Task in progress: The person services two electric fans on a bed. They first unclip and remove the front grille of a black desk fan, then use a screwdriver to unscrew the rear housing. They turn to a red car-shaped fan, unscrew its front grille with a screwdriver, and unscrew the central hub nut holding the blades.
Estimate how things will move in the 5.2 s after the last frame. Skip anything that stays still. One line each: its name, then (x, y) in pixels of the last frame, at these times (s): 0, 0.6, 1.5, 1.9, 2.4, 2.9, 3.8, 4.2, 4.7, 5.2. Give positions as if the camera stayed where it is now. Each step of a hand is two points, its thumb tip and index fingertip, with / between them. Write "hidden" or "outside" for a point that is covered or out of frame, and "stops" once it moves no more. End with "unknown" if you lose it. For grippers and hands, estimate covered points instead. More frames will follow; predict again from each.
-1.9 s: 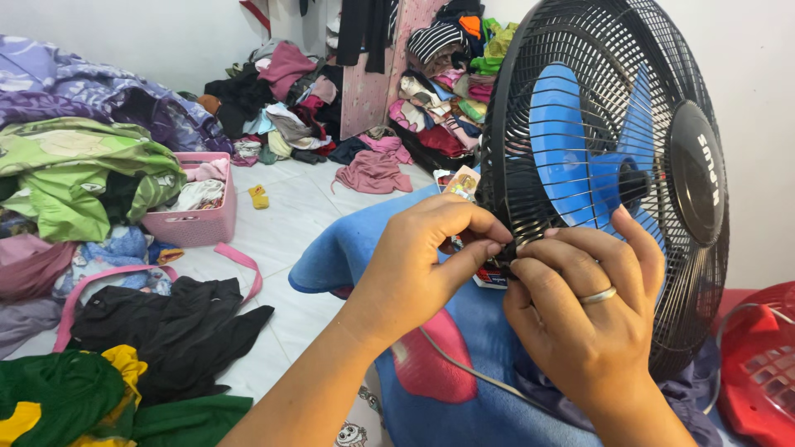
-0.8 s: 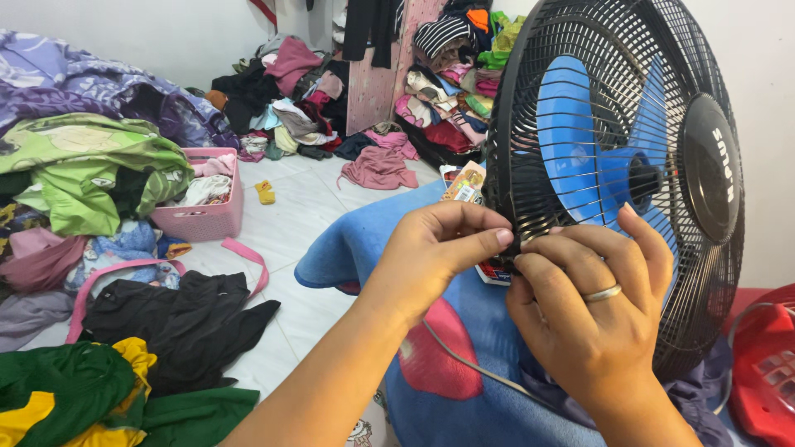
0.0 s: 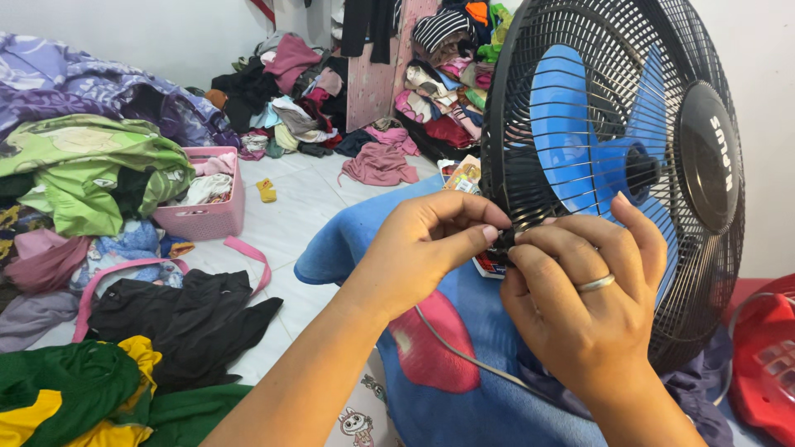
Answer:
black desk fan with blue blades: (611, 164) (614, 169) (616, 172) (619, 173) (623, 179) (620, 189) (621, 198) (619, 199) (622, 201) (620, 208)
left hand: (495, 235)/(506, 222) (499, 234)/(500, 221) (495, 239)/(508, 233) (501, 239)/(498, 238) (498, 245)/(503, 230) (498, 249)/(497, 238) (496, 251)/(499, 241) (495, 252)/(497, 243) (505, 251)/(503, 244) (509, 259)/(507, 246)
right hand: (515, 258)/(517, 251) (517, 263)/(520, 256) (518, 270)/(520, 261) (519, 271)/(523, 263) (528, 274)/(531, 266) (528, 280)/(531, 273) (531, 285)/(534, 282) (530, 287)/(532, 282) (531, 287)/(534, 282) (535, 291)/(538, 287)

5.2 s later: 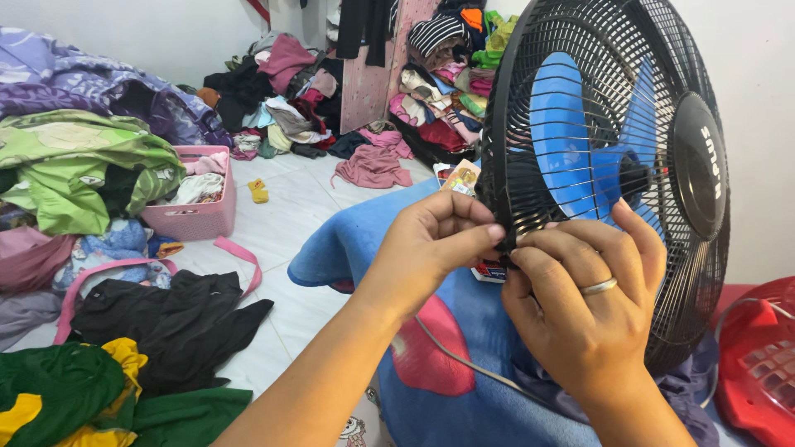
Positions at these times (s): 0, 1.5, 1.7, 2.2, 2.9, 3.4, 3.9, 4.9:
black desk fan with blue blades: (606, 169) (611, 171) (609, 171) (610, 172) (601, 169) (608, 168) (631, 165) (606, 164)
left hand: (491, 230)/(490, 218) (496, 235)/(495, 216) (492, 232)/(493, 218) (499, 232)/(495, 219) (491, 237)/(488, 220) (499, 233)/(497, 221) (513, 232)/(506, 223) (500, 229)/(496, 219)
right hand: (517, 259)/(519, 252) (525, 261)/(526, 254) (523, 262)/(524, 255) (523, 262)/(525, 255) (516, 260)/(520, 252) (519, 260)/(522, 253) (533, 259)/(535, 253) (520, 255)/(521, 249)

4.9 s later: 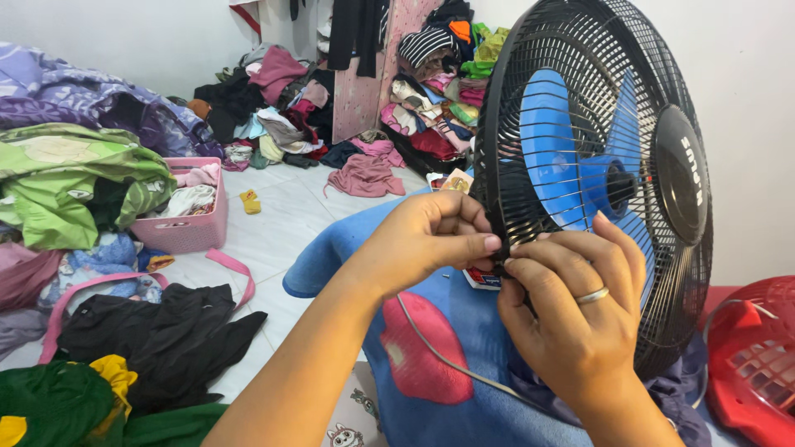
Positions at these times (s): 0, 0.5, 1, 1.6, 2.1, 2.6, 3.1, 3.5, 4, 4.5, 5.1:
black desk fan with blue blades: (594, 179) (635, 162) (662, 167) (650, 167) (659, 172) (728, 164) (731, 174) (703, 156) (702, 168) (691, 147) (724, 163)
left hand: (492, 242)/(488, 232) (502, 240)/(500, 225) (524, 243)/(528, 237) (522, 244)/(523, 240) (510, 231)/(508, 190) (625, 262)/(698, 211) (707, 311)/(720, 271) (689, 292)/(696, 209) (665, 20)/outside (645, 69)/(631, 41) (754, 107)/(705, 91)
right hand: (512, 269)/(514, 263) (540, 273)/(552, 249) (550, 278)/(569, 250) (541, 275)/(556, 253) (548, 278)/(563, 260) (651, 308)/(675, 291) (717, 334)/(744, 315) (691, 339)/(714, 305) (655, 350)/outside (733, 324)/outside (776, 317)/outside

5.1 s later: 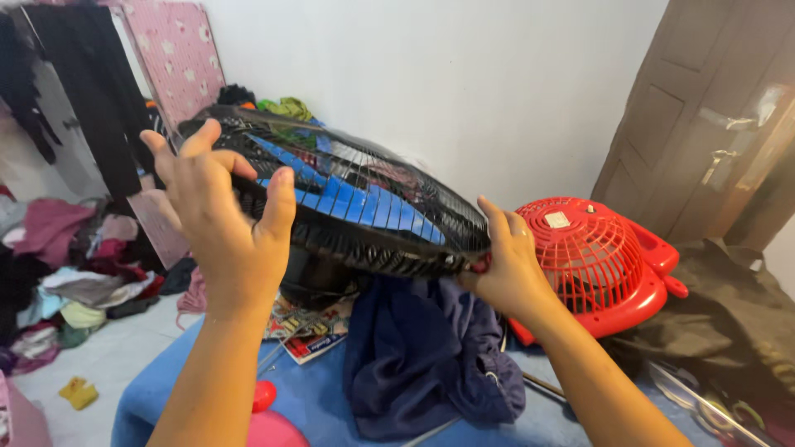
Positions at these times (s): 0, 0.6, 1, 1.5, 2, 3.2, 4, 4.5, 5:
black desk fan with blue blades: (335, 201) (358, 178) (357, 179) (361, 180) (362, 185) (366, 187) (359, 184) stops
left hand: (291, 172)/(252, 173) (429, 258)/(427, 234) (449, 251)/(453, 235) (471, 243)/(476, 237) (473, 251)/(475, 248) (475, 248)/(481, 242) (476, 244)/(485, 232) (474, 245)/(483, 235) (473, 248)/(479, 246)
right hand: (463, 275)/(481, 198) (466, 278)/(480, 266) (466, 273)/(476, 267) (485, 270)/(494, 266) (486, 270)/(496, 269) (485, 288)/(506, 263) (481, 296)/(491, 260) stops

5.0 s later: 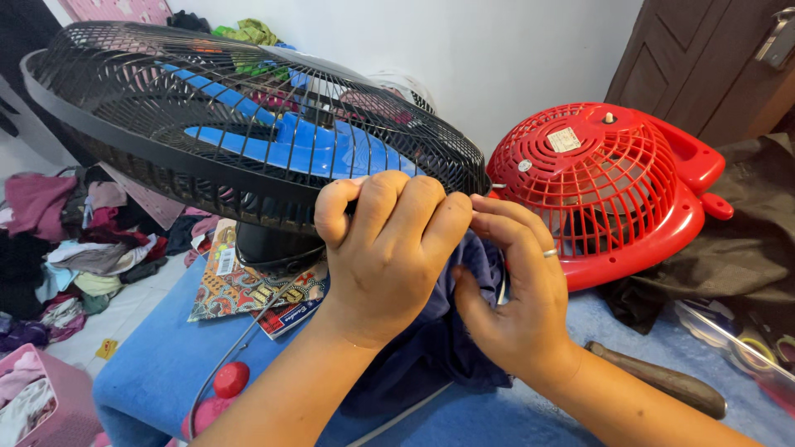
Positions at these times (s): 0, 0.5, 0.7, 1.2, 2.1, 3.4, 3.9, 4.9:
black desk fan with blue blades: (258, 132) (258, 133) (258, 133) (258, 133) (257, 133) (282, 141) (298, 139) (250, 135)
screwdriver with dark handle: (648, 375) (648, 375) (648, 375) (648, 375) (648, 375) hidden hidden (574, 231)
left hand: (443, 206)/(452, 203) (447, 213)/(452, 204) (450, 212)/(454, 205) (448, 205)/(451, 199) (447, 212)/(451, 207) (438, 225)/(442, 211) (444, 218)/(449, 207) (256, 156)/(210, 145)
right hand: (463, 267)/(472, 221) (461, 270)/(471, 225) (463, 266)/(474, 219) (460, 266)/(471, 216) (460, 269)/(472, 222) (458, 236)/(465, 212) (460, 229)/(468, 211) (580, 281)/(585, 241)

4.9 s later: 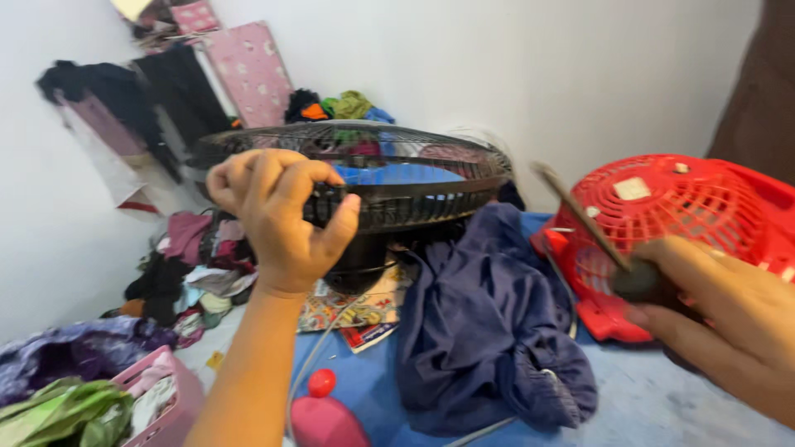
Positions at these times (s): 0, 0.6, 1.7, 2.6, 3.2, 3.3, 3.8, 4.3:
black desk fan with blue blades: (354, 180) (342, 176) (314, 172) (273, 183) (276, 182) (275, 182) (277, 184) (283, 185)
screwdriver with dark handle: (625, 268) (397, 207) (379, 195) (468, 251) (489, 253) (484, 254) (497, 257) (479, 248)
left hand: (356, 194)/(329, 187) (290, 217)/(276, 196) (322, 214)/(293, 173) (306, 219)/(287, 201) (306, 224)/(294, 216) (306, 224)/(294, 217) (309, 226)/(295, 219) (315, 226)/(299, 221)
right hand: (637, 318)/(643, 281) (458, 258)/(448, 206) (487, 226)/(467, 187) (560, 289)/(547, 244) (581, 290)/(568, 245) (576, 295)/(562, 248) (591, 260)/(573, 248) (579, 282)/(564, 239)

